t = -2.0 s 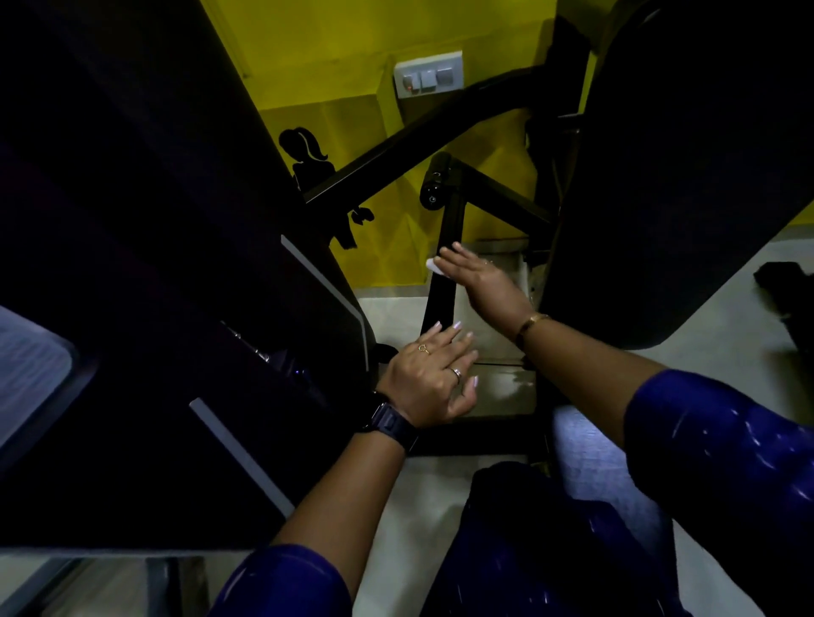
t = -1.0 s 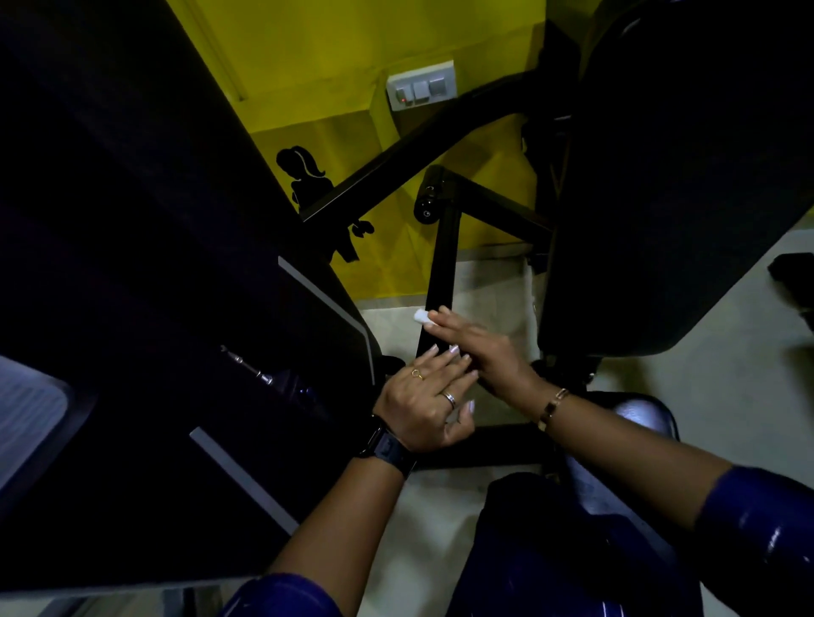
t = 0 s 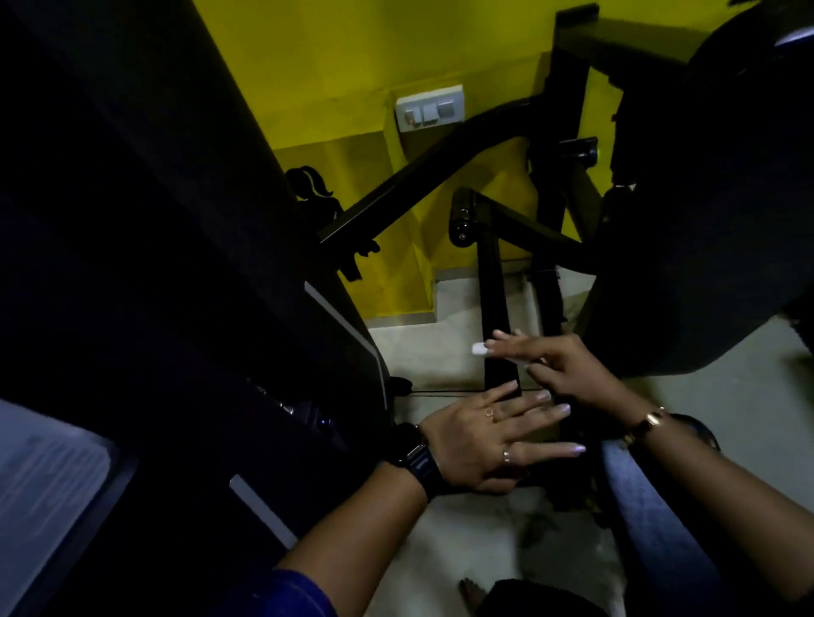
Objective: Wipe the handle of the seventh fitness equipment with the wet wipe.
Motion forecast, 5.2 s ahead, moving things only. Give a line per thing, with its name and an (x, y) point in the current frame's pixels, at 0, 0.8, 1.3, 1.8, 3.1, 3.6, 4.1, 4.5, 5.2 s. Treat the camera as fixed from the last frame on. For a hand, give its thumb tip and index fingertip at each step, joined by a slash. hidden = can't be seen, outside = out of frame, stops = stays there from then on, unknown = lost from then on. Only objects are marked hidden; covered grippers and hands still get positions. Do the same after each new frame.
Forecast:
white wet wipe: (482, 349) (482, 356) (488, 363) hidden hidden hidden (471, 402) (474, 375) (473, 336)
left hand: (523, 461)/(570, 431) (485, 367)/(497, 320) (459, 374)/(518, 337) (477, 378)/(509, 333) (479, 368)/(511, 332) (468, 373)/(513, 337) (464, 350)/(499, 324) (460, 335)/(494, 305) (466, 309)/(496, 289)
right hand: (529, 365)/(491, 344) (521, 391)/(482, 344) (492, 398)/(485, 354) (476, 423)/(493, 404) (470, 426)/(480, 429) (482, 430)/(468, 421) (488, 413)/(474, 403) (491, 386)/(479, 371) (485, 331)/(478, 339)

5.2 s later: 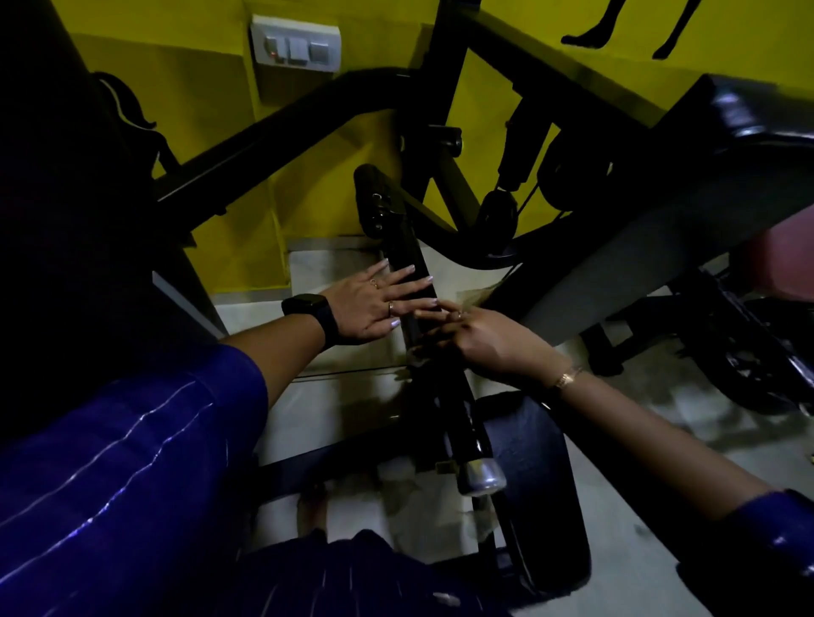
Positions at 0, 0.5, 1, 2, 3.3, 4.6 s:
white wet wipe: (417, 352) (402, 289) (394, 271) (389, 247) (391, 265) (410, 348)
left hand: (397, 316)/(427, 295) (383, 288)/(403, 275) (397, 249)/(420, 228) (390, 225)/(410, 205) (394, 228)/(415, 206) (420, 285)/(437, 250)
right hand: (435, 349)/(420, 353) (425, 292)/(408, 290) (409, 274)/(398, 282) (416, 251)/(394, 255) (419, 254)/(394, 270) (439, 347)/(425, 353)

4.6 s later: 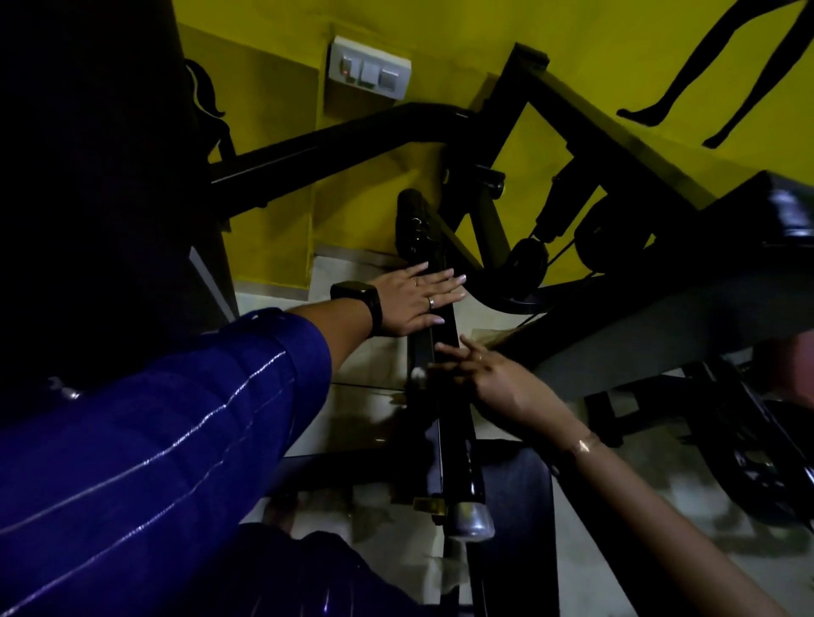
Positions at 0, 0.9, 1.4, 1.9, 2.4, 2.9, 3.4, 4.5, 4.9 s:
white wet wipe: (421, 375) (432, 478) (464, 487) (507, 533) (492, 553) (503, 551) (468, 517) (465, 499) (485, 492)
left hand: (443, 314)/(466, 284) (443, 406)/(468, 354) (460, 417)/(464, 380) (497, 479)/(504, 439) (504, 483)/(512, 452) (505, 482)/(513, 451) (496, 476)/(509, 445) (479, 459)/(495, 425) (478, 461)/(495, 425)
right hand: (451, 381)/(434, 384) (465, 471)/(439, 446) (495, 495)/(480, 472) (529, 565)/(514, 531) (496, 561)/(503, 539) (499, 564)/(519, 558) (409, 567)/(465, 537) (429, 528)/(444, 482) (437, 494)/(487, 474)

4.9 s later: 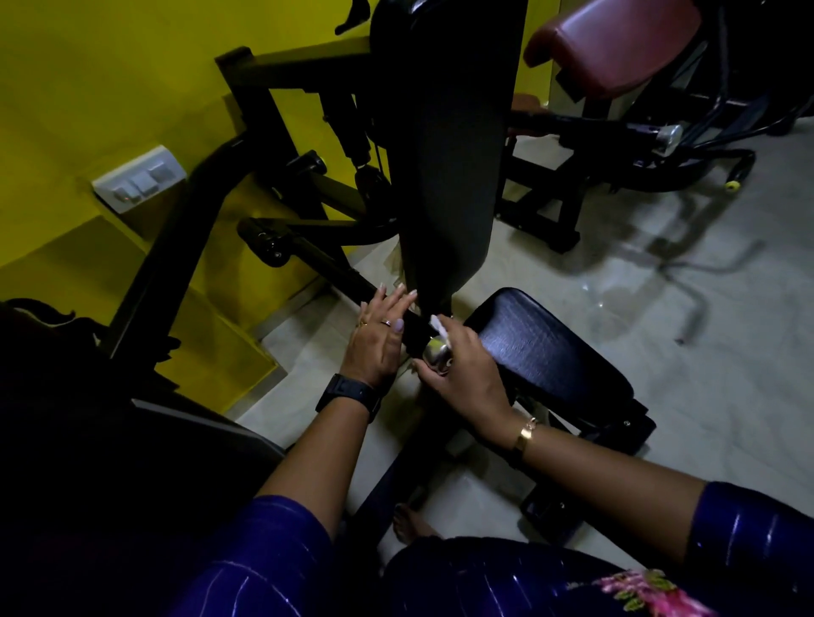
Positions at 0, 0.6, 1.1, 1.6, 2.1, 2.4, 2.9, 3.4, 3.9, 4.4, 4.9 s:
white wet wipe: (440, 329) (473, 302) (395, 303) (400, 304) (370, 290) (349, 277) (342, 265) (322, 257) (296, 254) (321, 256) (328, 285)
left hand: (401, 313)/(413, 291) (395, 311)/(399, 283) (368, 310)/(371, 280) (357, 292)/(359, 264) (347, 276)/(353, 251) (336, 269)/(342, 245) (318, 263)/(314, 239) (293, 260)/(288, 241) (285, 255)/(281, 237) (300, 272)/(294, 251) (301, 282)/(324, 278)
right hand: (415, 360)/(433, 320) (471, 303)/(456, 298) (392, 299)/(387, 296) (397, 306)/(390, 293) (386, 312)/(363, 286) (350, 283)/(338, 267) (340, 268)/(335, 256) (327, 261)/(315, 243) (306, 265)/(294, 262) (320, 231)/(312, 242) (324, 277)/(327, 271)

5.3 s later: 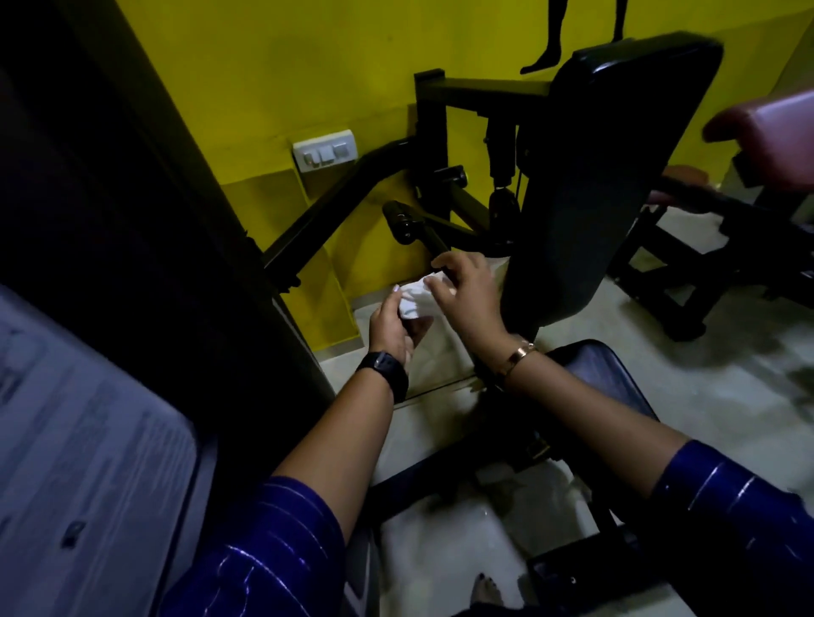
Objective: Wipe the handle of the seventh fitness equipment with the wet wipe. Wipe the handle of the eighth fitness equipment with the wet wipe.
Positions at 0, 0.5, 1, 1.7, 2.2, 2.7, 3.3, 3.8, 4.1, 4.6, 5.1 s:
white wet wipe: (421, 298) (407, 407) (390, 482) outside outside hidden hidden hidden hidden hidden hidden
left hand: (401, 290)/(419, 290) (405, 411)/(421, 418) (370, 469)/(370, 442) outside outside unknown
right hand: (426, 279)/(432, 267) (417, 415)/(416, 404) (410, 468)/(396, 453) outside outside unknown

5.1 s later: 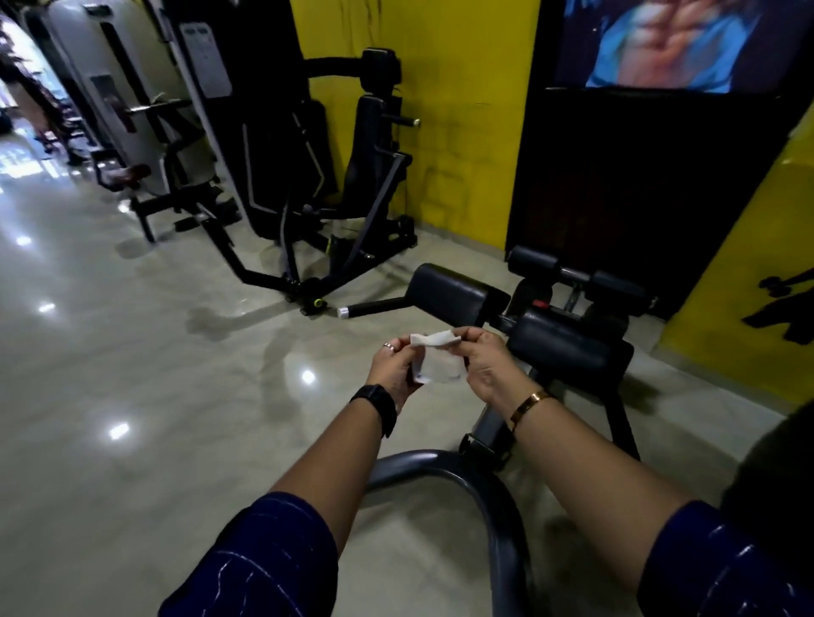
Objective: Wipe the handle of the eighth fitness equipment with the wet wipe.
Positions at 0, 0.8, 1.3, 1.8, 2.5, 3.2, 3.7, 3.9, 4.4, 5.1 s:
white wet wipe: (436, 356) (498, 281) (599, 281) (673, 376) (646, 397) (633, 407) (624, 415) (621, 418) (629, 416) (619, 422)
left hand: (420, 353)/(424, 345) (488, 270)/(490, 269) (583, 279)/(593, 268) (621, 357)/(657, 352) (587, 381)/(637, 377) stops
right hand: (449, 349)/(444, 335) (520, 285)/(506, 277) (620, 261)/(591, 269) (678, 368)/(684, 371) (640, 402)/(649, 397) (600, 428)/(621, 413) (604, 426)/(623, 415) (605, 442)/(621, 421) (600, 429)/(618, 415) (605, 445)/(618, 427)

